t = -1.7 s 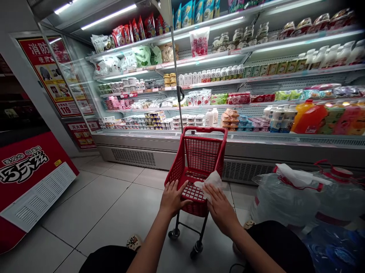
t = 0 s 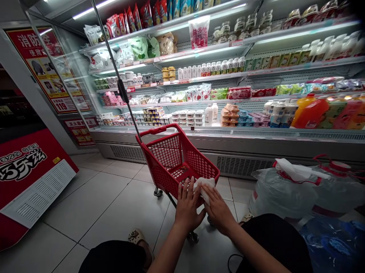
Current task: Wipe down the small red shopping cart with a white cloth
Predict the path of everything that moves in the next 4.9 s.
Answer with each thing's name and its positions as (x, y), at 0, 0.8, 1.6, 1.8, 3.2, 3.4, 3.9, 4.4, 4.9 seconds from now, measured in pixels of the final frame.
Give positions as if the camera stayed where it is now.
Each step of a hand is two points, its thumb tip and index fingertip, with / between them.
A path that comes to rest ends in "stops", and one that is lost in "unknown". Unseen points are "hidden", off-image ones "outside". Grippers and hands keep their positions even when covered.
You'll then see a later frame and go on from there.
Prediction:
small red shopping cart: (179, 165) (179, 166) (185, 168) (187, 168) (185, 169) (183, 168) (183, 168) (186, 169) (187, 169)
white cloth: (204, 187) (214, 187) (225, 184) (231, 182) (221, 179) (231, 176) (208, 175) (197, 172) (217, 173)
left hand: (204, 207)/(201, 183) (209, 203)/(207, 178) (202, 189)/(206, 171) (192, 184)/(201, 170) (196, 189)/(199, 170) (198, 190)/(200, 170) (189, 186)/(194, 168) (182, 181)/(183, 166) (183, 183)/(184, 167)
right hand: (205, 201)/(200, 186) (212, 200)/(206, 185) (218, 192)/(215, 178) (229, 190)/(226, 175) (220, 188)/(217, 174) (230, 186)/(231, 172) (210, 185)/(208, 171) (194, 181)/(193, 166) (215, 184)/(215, 170)

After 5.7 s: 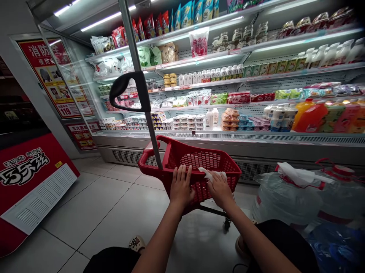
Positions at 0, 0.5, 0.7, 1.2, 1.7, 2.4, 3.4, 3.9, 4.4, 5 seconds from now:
small red shopping cart: (191, 173) (192, 173) (192, 173) (190, 173) (187, 171) (186, 174) (183, 170) stops
white cloth: (211, 176) (210, 175) (221, 174) (207, 174) (220, 180) (222, 208) (209, 191) (221, 182) (211, 195) (220, 183)
left hand: (193, 188)/(192, 166) (192, 189)/(194, 167) (194, 190)/(195, 168) (191, 187)/(192, 166) (187, 186)/(185, 166) (187, 192)/(186, 173) (203, 195)/(188, 177) (203, 195)/(191, 176) (203, 196)/(189, 177) (196, 196)/(188, 177)
right hand: (210, 181)/(205, 169) (214, 182)/(207, 169) (222, 181)/(219, 169) (211, 181)/(204, 170) (214, 185)/(211, 174) (224, 209)/(217, 192) (215, 212)/(205, 194) (225, 192)/(218, 179) (217, 210)/(206, 196) (221, 197)/(216, 182)

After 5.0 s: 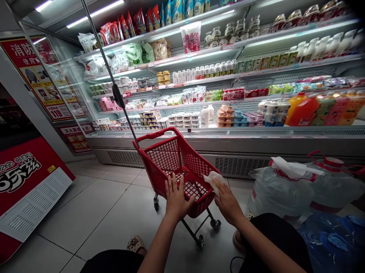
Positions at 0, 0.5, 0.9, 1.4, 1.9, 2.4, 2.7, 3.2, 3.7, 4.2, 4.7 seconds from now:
small red shopping cart: (177, 169) (179, 170) (180, 173) (182, 170) (184, 170) (180, 170) (180, 171) (179, 170) (183, 167) (184, 166) (187, 166)
white cloth: (214, 180) (190, 209) (209, 200) (200, 203) (205, 180) (203, 194) (200, 174) (204, 190) (207, 184) (196, 194) (205, 192)
left hand: (191, 195)/(182, 176) (176, 197)/(175, 176) (168, 198)/(172, 178) (202, 205)/(193, 183) (203, 212)/(196, 186) (199, 210)/(191, 186) (200, 215)/(192, 187) (206, 210)/(196, 184) (189, 203)/(181, 182) (184, 204)/(185, 182) (196, 206)/(199, 184)
right hand: (216, 194)/(210, 180) (196, 220)/(181, 202) (213, 207)/(201, 195) (213, 223)/(196, 205) (210, 190)/(200, 179) (210, 210)/(198, 198) (207, 185)/(197, 176) (211, 208)/(201, 193) (211, 199)/(208, 183) (202, 209)/(190, 192) (202, 208)/(198, 190)

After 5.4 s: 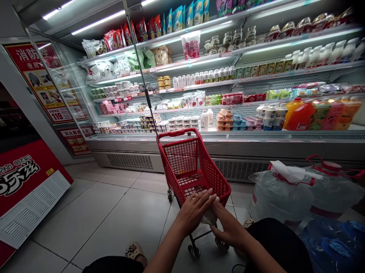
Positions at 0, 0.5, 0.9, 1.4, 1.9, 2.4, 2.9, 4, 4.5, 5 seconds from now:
white cloth: (209, 215) (188, 201) (189, 180) (203, 197) (192, 183) (201, 195) (187, 185) (189, 183) (191, 185) (173, 173)
left hand: (200, 208)/(216, 197) (174, 202)/(192, 196) (181, 186)/(187, 175) (202, 204)/(207, 195) (187, 185)/(192, 175) (200, 201)/(205, 187) (184, 192)/(185, 178) (184, 189)/(188, 174) (190, 191)/(194, 176) (175, 184)/(175, 169)
right hand: (212, 223)/(206, 196) (219, 207)/(214, 191) (218, 205)/(214, 189) (225, 196)/(219, 183) (219, 185)/(224, 176) (208, 177)/(211, 167) (207, 181)/(212, 171) (219, 182)/(216, 170) (205, 178)/(204, 169) (212, 182)/(207, 171)

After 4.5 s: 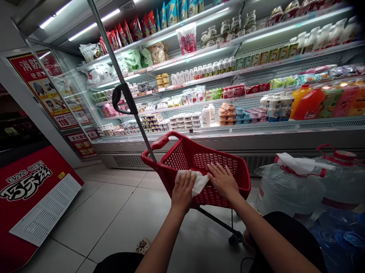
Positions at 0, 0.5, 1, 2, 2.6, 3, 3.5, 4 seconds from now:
small red shopping cart: (195, 171) (197, 172) (195, 170) (191, 171) (190, 170) (188, 172) (190, 170) (187, 167)
white cloth: (194, 182) (175, 171) (168, 167) (178, 171) (178, 173) (175, 174) (193, 197) (182, 184)
left hand: (193, 187)/(196, 173) (178, 181)/(177, 167) (165, 175)/(167, 161) (179, 180)/(179, 166) (179, 181)/(178, 166) (177, 180)/(177, 167) (195, 207)/(194, 189) (184, 192)/(183, 177)
right hand: (208, 174)/(206, 165) (215, 177)/(209, 167) (209, 178)/(204, 168) (214, 178)/(210, 171) (207, 181)/(208, 171) (199, 191)/(195, 177) (199, 187)/(198, 175) (201, 188)/(197, 175)

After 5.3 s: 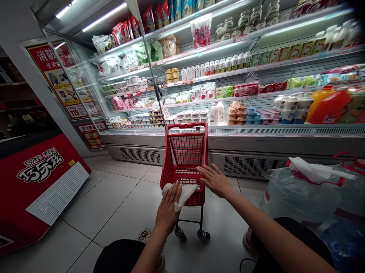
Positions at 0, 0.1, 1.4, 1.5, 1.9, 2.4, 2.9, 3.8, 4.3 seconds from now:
small red shopping cart: (186, 165) (185, 164) (217, 164) (218, 164) (216, 164) (216, 166) (215, 166) (221, 167) (221, 166)
white cloth: (181, 194) (177, 191) (186, 198) (187, 195) (181, 189) (186, 183) (174, 182) (188, 183) (172, 189)
left hand: (177, 202)/(182, 187) (175, 199)/(176, 184) (191, 201)/(183, 185) (195, 199)/(189, 183) (182, 197)/(181, 182) (194, 189)/(192, 174) (181, 187)/(176, 174) (197, 189)/(195, 175) (171, 199)/(174, 184)
right hand: (200, 181)/(194, 170) (199, 179)/(193, 171) (201, 197)/(198, 176) (200, 196)/(197, 175) (205, 180)/(201, 165) (199, 184)/(198, 165) (196, 189)/(196, 169) (205, 189)/(201, 173) (208, 188)/(204, 173)

